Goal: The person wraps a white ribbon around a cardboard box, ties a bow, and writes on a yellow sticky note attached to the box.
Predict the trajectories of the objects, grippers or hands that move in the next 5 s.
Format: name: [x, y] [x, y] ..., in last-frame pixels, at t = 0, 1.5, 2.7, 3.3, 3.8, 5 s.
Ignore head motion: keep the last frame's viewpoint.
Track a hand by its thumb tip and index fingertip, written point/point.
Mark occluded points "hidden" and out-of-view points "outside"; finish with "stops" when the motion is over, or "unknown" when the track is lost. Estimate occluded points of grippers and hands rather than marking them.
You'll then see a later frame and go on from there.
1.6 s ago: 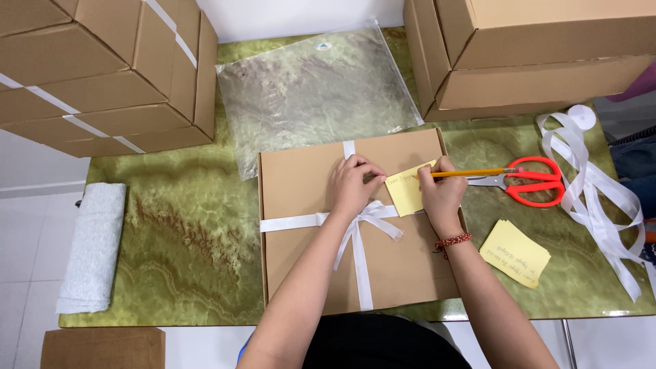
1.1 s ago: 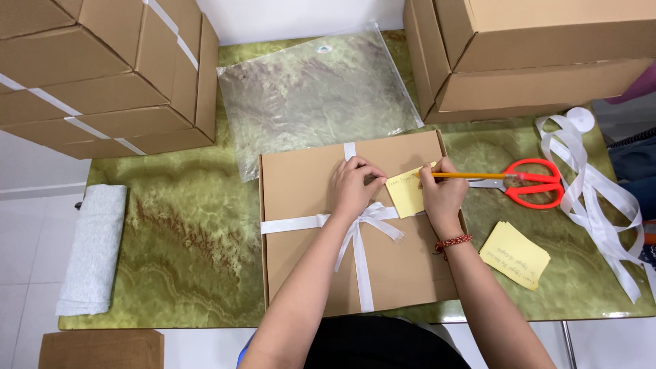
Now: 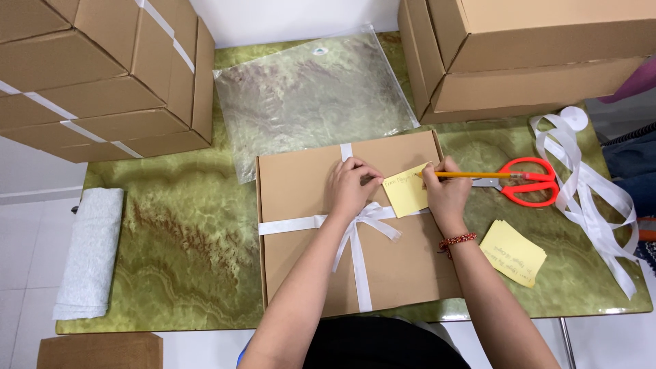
yellow pencil: [480, 175] [475, 174] [483, 175] [486, 174] [487, 174] [447, 184]
right hand: [429, 165]/[430, 177] [435, 165]/[434, 176] [449, 161]/[444, 174] [448, 162]/[446, 173] [449, 161]/[447, 173] [406, 180]/[409, 194]

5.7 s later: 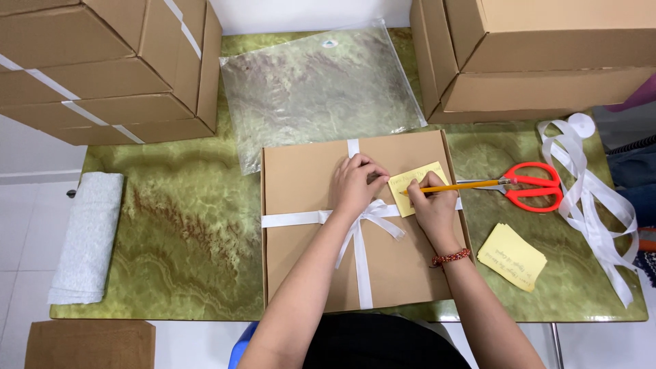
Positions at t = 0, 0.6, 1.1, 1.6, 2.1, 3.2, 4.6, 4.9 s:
yellow pencil: [456, 187] [457, 186] [472, 190] [465, 183] [466, 182] [467, 176] stops
right hand: [415, 181]/[417, 195] [416, 182]/[418, 195] [415, 174]/[423, 169] [415, 175]/[420, 189] stops

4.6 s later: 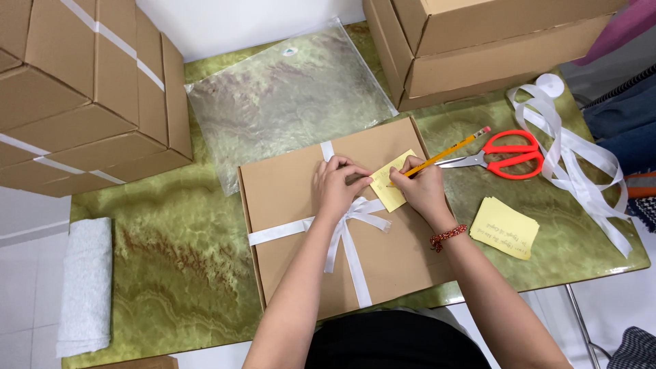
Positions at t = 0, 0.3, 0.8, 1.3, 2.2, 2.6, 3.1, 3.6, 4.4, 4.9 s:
yellow pencil: [441, 156] [439, 158] [441, 160] [441, 157] [448, 157] [449, 159] [449, 161] [451, 160] [454, 154] [458, 151]
right hand: [392, 170]/[402, 178] [392, 170]/[399, 179] [396, 168]/[402, 178] [400, 169]/[405, 177] [400, 167]/[405, 176] [397, 164]/[403, 176] [403, 165]/[410, 175] [407, 163]/[412, 173] [410, 163]/[412, 173] [415, 162]/[416, 168]

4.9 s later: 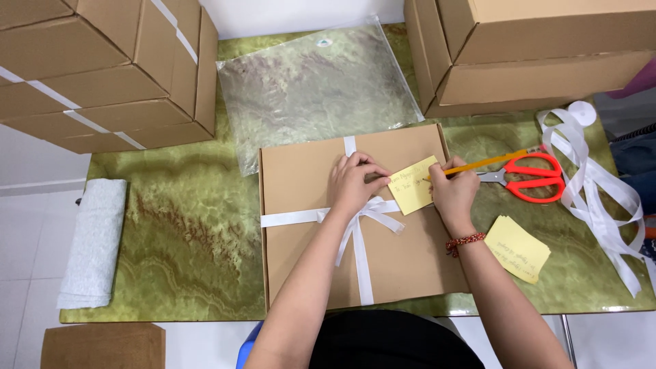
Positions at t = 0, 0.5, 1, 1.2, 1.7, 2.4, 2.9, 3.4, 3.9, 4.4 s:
yellow pencil: [484, 163] [490, 164] [489, 162] [490, 165] [492, 163] [487, 165] [499, 156] [469, 143] stops
handwritten yellow sticky note: [414, 186] [414, 185] [415, 184] [416, 184] [415, 184] [417, 185] [421, 185] [428, 180] [422, 179] [423, 181]
yellow sticky note pad: [415, 190] [415, 189] [416, 189] [416, 188] [416, 188] [418, 188] [421, 188] [430, 185] [425, 185] [425, 192]
left hand: [388, 181]/[387, 176] [389, 181]/[386, 175] [389, 181]/[387, 175] [389, 180]/[388, 174] [389, 180]/[388, 174] [389, 181]/[388, 175] [390, 177]/[390, 172] [426, 200]/[427, 190] [424, 198]/[422, 188] [412, 179]/[409, 176]
right hand: [438, 168]/[438, 175] [440, 165]/[442, 174] [442, 165]/[444, 175] [440, 164]/[442, 173] [444, 161]/[444, 172] [448, 163]/[449, 174] [483, 171]/[480, 177] [476, 182]/[463, 166] [453, 184]/[445, 171] [436, 183]/[441, 173]

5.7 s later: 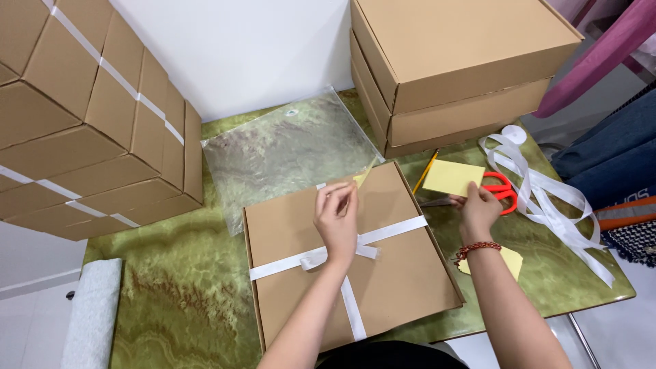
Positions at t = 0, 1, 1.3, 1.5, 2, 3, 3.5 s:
handwritten yellow sticky note: [363, 175] [299, 219] [282, 238] [281, 247] [285, 250] stops
left hand: [353, 191]/[353, 187] [300, 231]/[305, 227] [291, 255]/[278, 236] [253, 256]/[255, 244] [290, 259]/[280, 240] [290, 258]/[262, 243] [288, 258]/[260, 238]
right hand: [472, 184]/[472, 189] [323, 203]/[324, 202] [298, 214]/[299, 209] [299, 222]/[298, 218] [300, 228]/[302, 224] [305, 253]/[301, 229] [413, 230]/[430, 205]

